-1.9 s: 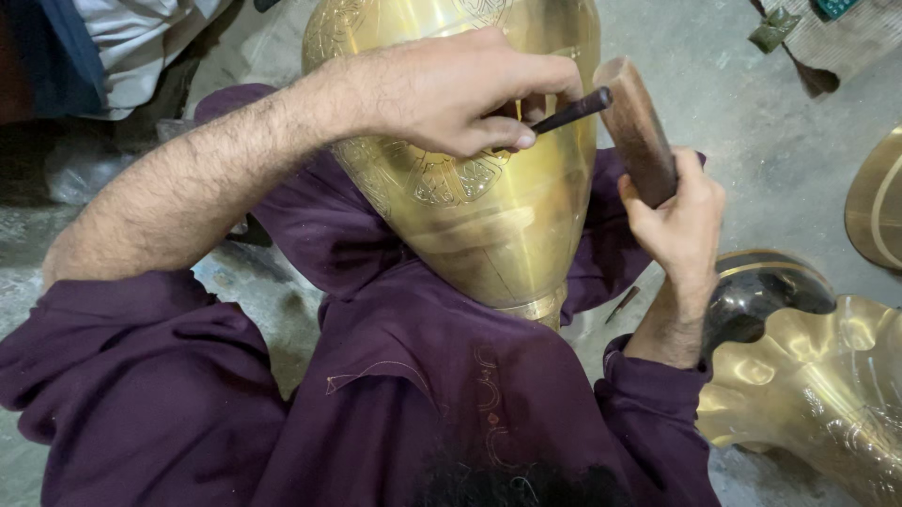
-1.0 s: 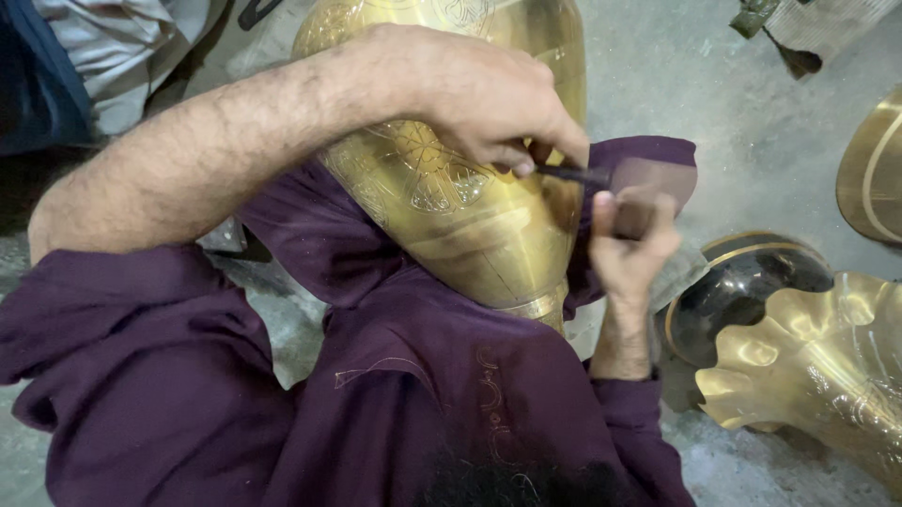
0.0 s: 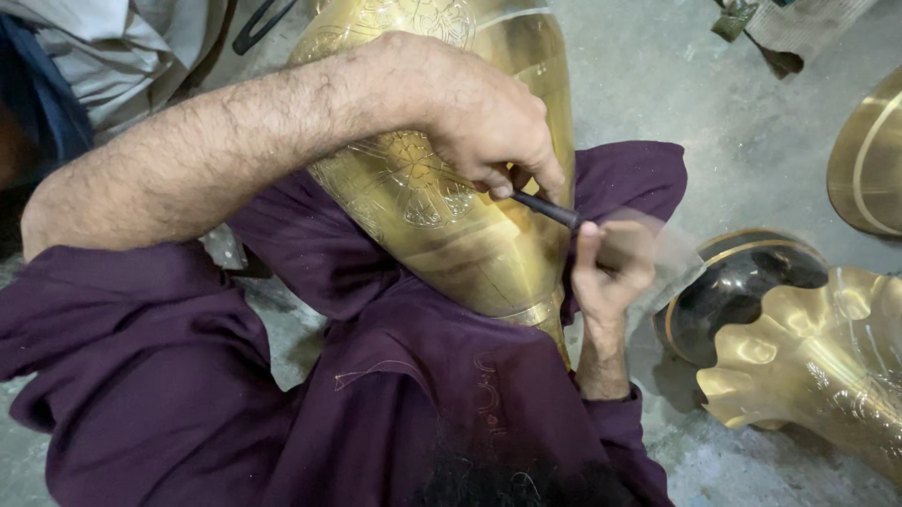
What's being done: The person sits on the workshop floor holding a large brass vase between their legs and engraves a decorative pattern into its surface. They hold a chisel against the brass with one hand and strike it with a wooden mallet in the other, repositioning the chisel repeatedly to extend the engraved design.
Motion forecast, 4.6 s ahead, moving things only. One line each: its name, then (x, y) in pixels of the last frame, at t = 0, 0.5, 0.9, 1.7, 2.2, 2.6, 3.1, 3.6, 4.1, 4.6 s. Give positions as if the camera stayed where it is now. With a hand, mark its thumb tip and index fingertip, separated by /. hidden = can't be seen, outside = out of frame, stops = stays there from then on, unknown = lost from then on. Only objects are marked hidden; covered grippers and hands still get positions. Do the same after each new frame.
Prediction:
dark metal chisel: (536, 204) (544, 119) (551, 119) (506, 91) (472, 119) (449, 138) (449, 121) (498, 99) (407, 29) (520, 77)
wooden mallet stick: (631, 248) (612, 188) (701, 120) (659, 45) (558, 62) (523, 69) (625, 17) (601, 36) (699, 92) (657, 137)
left hand: (496, 205)/(556, 207) (519, 143)/(556, 109) (521, 142)/(557, 111) (502, 129)/(510, 70) (466, 146)/(457, 117) (458, 144)/(434, 111) (467, 146)/(451, 114) (494, 138)/(492, 98) (423, 59)/(412, 2) (514, 115)/(530, 52)
right hand: (592, 228)/(603, 234) (585, 209)/(608, 193) (630, 155)/(651, 144) (681, 91)/(709, 58) (689, 64)/(674, 12) (664, 47)/(652, 13) (639, 38)/(681, 29) (672, 64)/(696, 28) (634, 149)/(655, 135) (615, 181)/(636, 157)

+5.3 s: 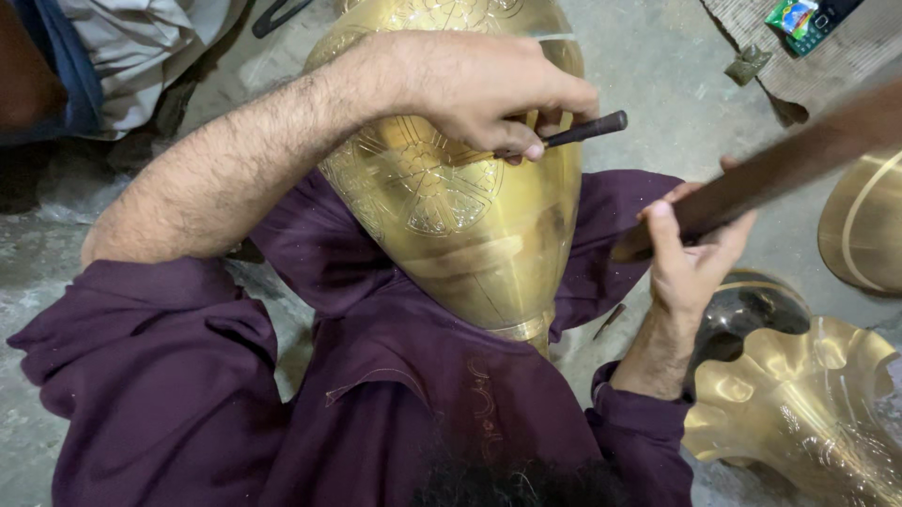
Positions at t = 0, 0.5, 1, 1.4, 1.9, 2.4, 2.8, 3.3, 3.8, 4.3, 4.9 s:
dark metal chisel: (567, 137) (562, 121) (512, 98) (465, 115) (492, 108) (519, 100) (564, 151) (554, 193) (565, 156) (561, 169) (558, 167)
wooden mallet stick: (761, 177) (743, 112) (681, 56) (594, 56) (566, 86) (766, 52) (756, 201) (623, 227) (647, 191) (606, 202) (654, 191)
left hand: (539, 162)/(568, 124) (539, 146)/(573, 103) (513, 135)/(511, 86) (489, 143)/(462, 98) (486, 153)/(462, 129) (509, 139)/(521, 84) (530, 173)/(569, 150) (515, 197)/(569, 193) (523, 172)/(570, 151) (522, 188)/(578, 155) (535, 193)/(579, 160)
right hand: (653, 208)/(716, 176) (669, 174)/(719, 138) (764, 102)/(754, 16) (773, 74)/(727, 33) (749, 77)/(696, 37) (728, 87)/(752, 31) (642, 199)/(709, 184) (590, 237)/(621, 225) (624, 225)/(677, 193) (593, 241)/(641, 191) (635, 228)/(685, 197)

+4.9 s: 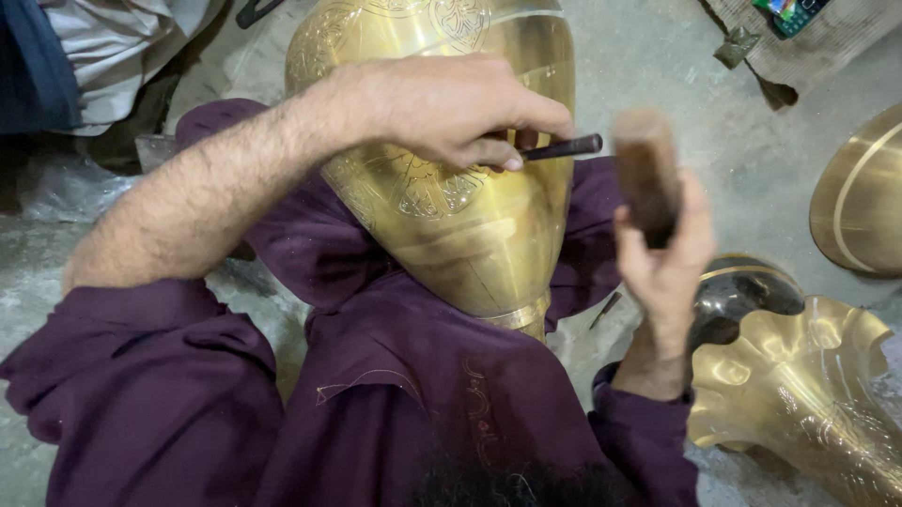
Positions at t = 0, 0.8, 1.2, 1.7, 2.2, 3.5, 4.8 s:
dark metal chisel: (550, 151) (477, 121) (454, 130) (504, 107) (546, 159) (452, 105) (545, 148)
wooden mallet stick: (647, 176) (719, 59) (617, 38) (711, 49) (658, 198) (508, 53) (577, 195)
left hand: (528, 177)/(571, 142) (482, 148)/(468, 105) (474, 157)/(450, 111) (496, 144)/(502, 95) (520, 180)/(560, 155) (468, 136)/(454, 112) (517, 167)/(580, 150)
right hand: (629, 214)/(677, 180) (741, 101)/(698, 3) (699, 55)/outside (724, 99)/(741, 9) (617, 213)/(685, 184) (698, 83)/(652, 2) (572, 233)/(605, 189)

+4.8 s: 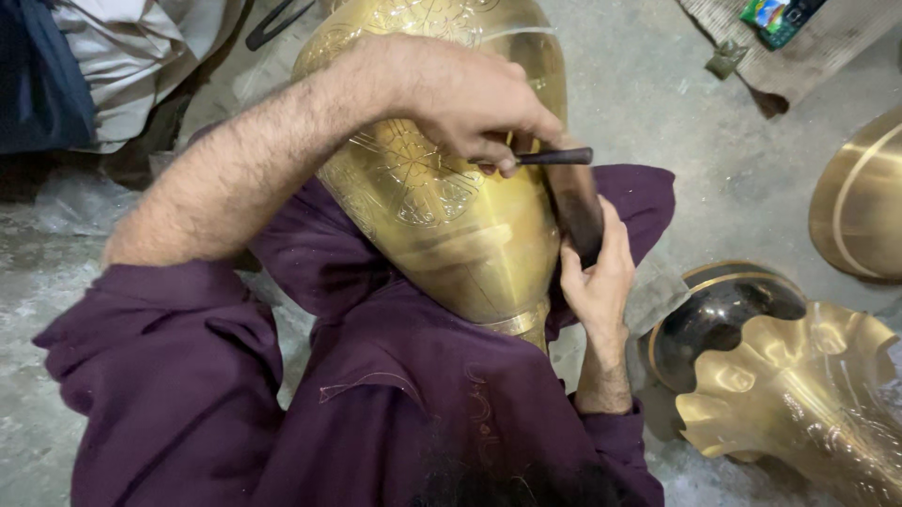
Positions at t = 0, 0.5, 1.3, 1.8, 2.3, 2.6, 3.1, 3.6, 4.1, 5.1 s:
dark metal chisel: (541, 158) (538, 186) (530, 173) (538, 162) (537, 172) (531, 188) (521, 200) (516, 195) (483, 42) (465, 42)
wooden mallet stick: (575, 204) (671, 254) (725, 231) (610, 187) (704, 230) (670, 253) (598, 230) (671, 263) (641, 204) (584, 112)
left hand: (514, 177)/(575, 159) (505, 197)/(563, 197) (496, 187)/(552, 171) (510, 178)/(553, 159) (506, 182)/(559, 169) (497, 198)/(555, 191) (483, 202)/(533, 201) (483, 200)/(537, 201) (470, 92)/(505, 42) (467, 71)/outside
right hand: (571, 242)/(603, 198) (602, 250)/(665, 238) (625, 227)/(701, 207) (589, 227)/(631, 185) (616, 221)/(685, 203) (587, 226)/(653, 218) (585, 232)/(629, 216) (611, 227)/(643, 224) (593, 237)/(629, 210) (602, 171)/(627, 102)

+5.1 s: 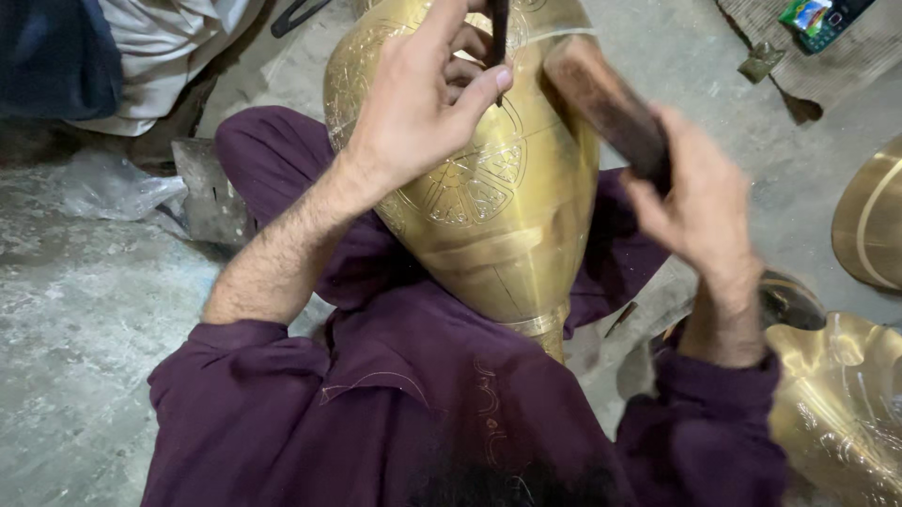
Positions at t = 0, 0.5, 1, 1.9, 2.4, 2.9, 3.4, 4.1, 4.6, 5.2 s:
dark metal chisel: (500, 39) (487, 43) (516, 30) (553, 52) (562, 75) (563, 102) (563, 124) (557, 124) (554, 101) (532, 62)
wooden mallet stick: (613, 113) hidden hidden (750, 29) (720, 73) (697, 119) (751, 168) (650, 159) (757, 119) (729, 38)
left hand: (501, 69)/outside (491, 74)/outside (506, 65)/outside (526, 86)/(572, 22) (534, 104)/(597, 49) (535, 125)/(595, 88) (527, 139)/(594, 122) (523, 143)/(593, 124) (522, 123)/(583, 88) (512, 95)/(549, 29)

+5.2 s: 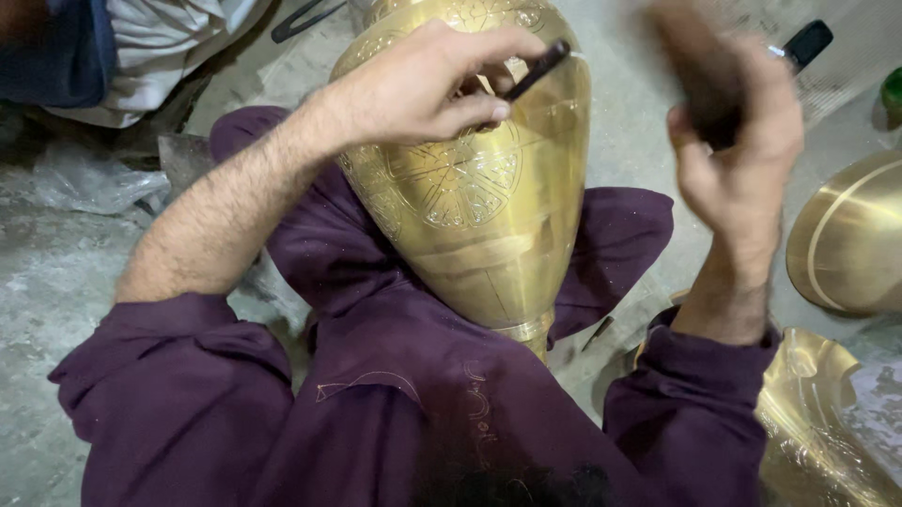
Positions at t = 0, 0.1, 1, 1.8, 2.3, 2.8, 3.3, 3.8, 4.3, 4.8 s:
dark metal chisel: (526, 82) (518, 71) (514, 75) (520, 89) (565, 73) (560, 156) (558, 174) (558, 173) (564, 153) (561, 133)
wooden mallet stick: (700, 73) (738, 59) (643, 26) (633, 54) (621, 130) (614, 199) (619, 241) (666, 242) (673, 214) (651, 168)
left hand: (505, 111)/(542, 52) (505, 109)/(532, 47) (501, 111)/(520, 49) (508, 121)/(538, 61) (544, 107)/(587, 49) (528, 164)/(585, 168) (525, 176)/(582, 191) (524, 176)/(580, 181) (531, 163)/(591, 157) (530, 145)/(587, 125)
right hand: (676, 113)/(725, 57) (683, 104)/(735, 39) (703, 66)/outside (664, 96)/(710, 16) (608, 184)/(636, 133) (594, 233)/(643, 199) (583, 230)/(650, 220) (595, 225)/(667, 216) (609, 214)/(674, 194) (625, 198)/(685, 174)

